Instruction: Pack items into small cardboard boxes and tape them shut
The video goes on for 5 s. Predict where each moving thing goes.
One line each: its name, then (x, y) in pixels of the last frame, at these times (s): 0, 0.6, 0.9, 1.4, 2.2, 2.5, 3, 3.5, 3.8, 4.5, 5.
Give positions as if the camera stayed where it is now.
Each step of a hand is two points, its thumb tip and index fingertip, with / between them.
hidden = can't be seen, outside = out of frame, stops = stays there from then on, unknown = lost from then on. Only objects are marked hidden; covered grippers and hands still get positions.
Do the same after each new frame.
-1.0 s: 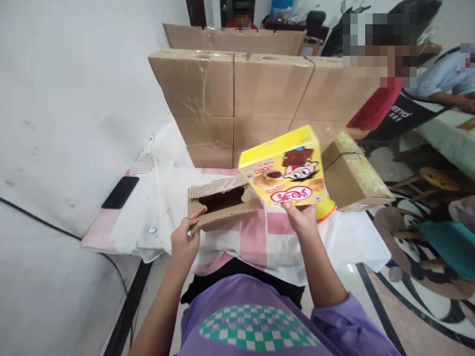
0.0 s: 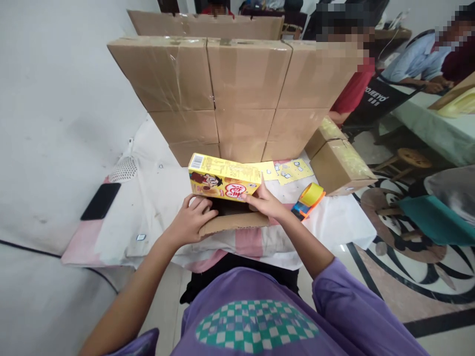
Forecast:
yellow snack box: (225, 179) (251, 156) (270, 149) (318, 151) (236, 182) (228, 184) (225, 187) (225, 183) (225, 183) hidden hidden
small cardboard box with printed flaps: (232, 218) (227, 202) (236, 202) (226, 199) (227, 198) (229, 199) (226, 195) (228, 193) (229, 191) (226, 189) (224, 191)
tape dispenser with yellow roll: (309, 201) (309, 201) (309, 201) (309, 201) (309, 201) (309, 201) (309, 201) (309, 201) (309, 201) (303, 199) (285, 220)
left hand: (214, 228)/(218, 215) (197, 225)/(200, 213) (220, 209)/(225, 205) (248, 212)/(270, 206) (208, 215)/(222, 204) (209, 216)/(223, 204) (210, 219)/(223, 205) (204, 203)/(195, 181) (202, 190)/(207, 172) (226, 200)/(231, 190) (273, 235)/(273, 227)
right hand: (242, 194)/(241, 169) (261, 177)/(266, 154) (277, 175)/(284, 156) (305, 186)/(312, 169) (255, 191)/(257, 171) (249, 186)/(246, 180) (248, 187)/(248, 191) (256, 184)/(247, 181) (266, 178)/(261, 167) (303, 195)/(305, 196) (293, 213)/(285, 211)

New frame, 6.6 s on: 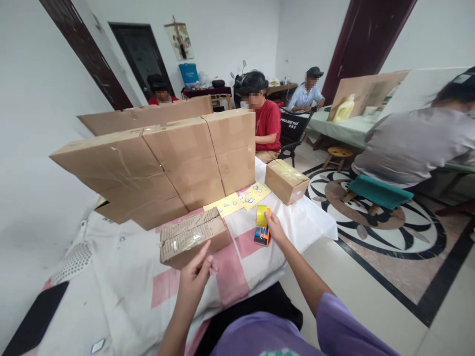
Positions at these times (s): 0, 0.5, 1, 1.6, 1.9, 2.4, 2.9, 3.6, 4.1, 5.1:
small cardboard box with printed flaps: (194, 239) (194, 239) (194, 239) (191, 238) (189, 240) (186, 242) (186, 243) (188, 241) (189, 238) (179, 244)
strip of clear tape: (212, 265) (204, 256) (186, 232) (198, 224) stops
small blue-edged label sticker: hidden hidden hidden hidden hidden hidden hidden (257, 189) (248, 194) (222, 230)
left hand: (212, 255)/(207, 241) (214, 256)/(203, 235) (193, 249)/(184, 235) (199, 248)/(194, 237) (200, 251)/(194, 238) (202, 250)/(192, 239) (204, 249)/(192, 239) (206, 248)/(194, 238) (204, 248)/(193, 237) (189, 261)/(179, 247)
right hand: (266, 210)/(264, 214) (207, 247)/(207, 251) (188, 224)/(194, 228) (206, 202)/(205, 198) (252, 192)/(251, 192) (253, 197)/(251, 195) (261, 194)/(260, 192) (258, 191)/(257, 191) (250, 191)/(250, 194) (225, 234)/(222, 230)

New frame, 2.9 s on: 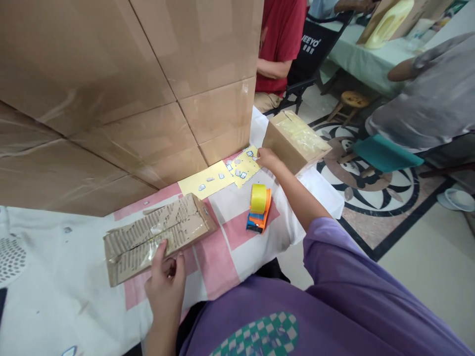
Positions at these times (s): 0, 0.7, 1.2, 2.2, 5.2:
small cardboard box with printed flaps: (157, 238) (160, 236) (162, 233) (154, 238) (303, 158)
small blue-edged label sticker: hidden (253, 156) (243, 176) (205, 222) hidden
left hand: (181, 254)/(163, 240) (184, 251)/(165, 239) (181, 252)/(163, 239) (163, 266)/(146, 250) (134, 293)/(138, 274)
right hand: (257, 162)/(256, 158) (255, 159)/(253, 159) (246, 173)/(246, 175) (210, 227)/(206, 223) (301, 172)/(336, 158)

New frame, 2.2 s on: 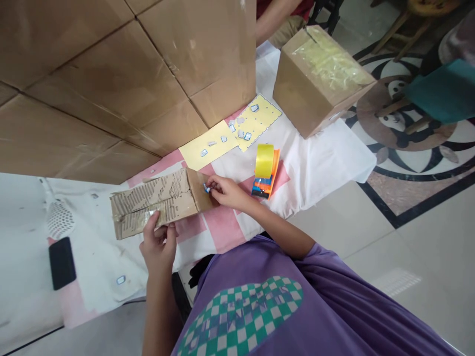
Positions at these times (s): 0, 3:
small cardboard box with printed flaps: (160, 203) (329, 100)
left hand: (173, 226)/(155, 213) (148, 246)/(150, 232)
right hand: (213, 192)/(208, 188) (322, 123)/(381, 97)

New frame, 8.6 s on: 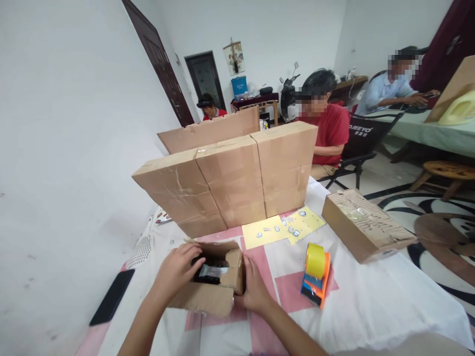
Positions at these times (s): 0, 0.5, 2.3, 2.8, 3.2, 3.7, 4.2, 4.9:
tape dispenser with yellow roll: (315, 274) (315, 274) (288, 283) (299, 320) (360, 333) (310, 287) stops
strip of clear tape: hidden hidden (284, 320) (256, 319) (234, 319) (208, 318) (189, 322) (183, 302)
left hand: (203, 257)/(203, 251) (192, 317)/(198, 268) (279, 319)/(280, 331) unknown
right hand: (232, 297)/(243, 253) (232, 298)/(238, 258) (301, 278)/(291, 289) (311, 282)/(306, 289) (391, 296)/(362, 293) (308, 266)/(317, 269) (250, 269)/(252, 255) (194, 281)/(200, 282)

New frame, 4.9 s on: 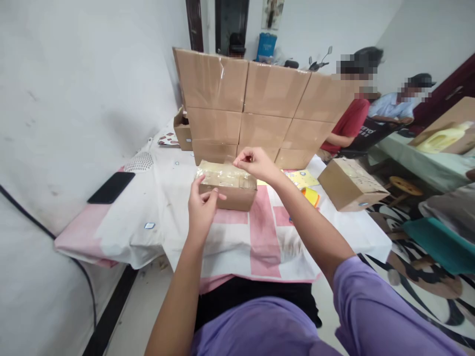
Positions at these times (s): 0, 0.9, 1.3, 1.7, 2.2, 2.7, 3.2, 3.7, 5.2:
small cardboard box with glossy taped flaps: (226, 187) (225, 184) (224, 182) (215, 183) (220, 182) stops
small blue-edged label sticker: hidden hidden hidden hidden (297, 181) (303, 177) (293, 183) (299, 190) (314, 189)
left hand: (218, 187)/(206, 175) (226, 191)/(225, 182) (226, 196)/(220, 182) (224, 206)/(204, 189) (226, 206)/(211, 186) (291, 187)/(288, 181) (289, 184)/(289, 191) (296, 191)/(299, 196) (306, 172)/(298, 174)
right hand: (232, 165)/(235, 169) (229, 174)/(232, 170) (283, 152)/(283, 150) (312, 176)/(309, 176) (299, 186)/(295, 185) (309, 174)/(308, 177) (298, 187)/(293, 184) (305, 190)/(297, 193) (318, 190)/(315, 191)

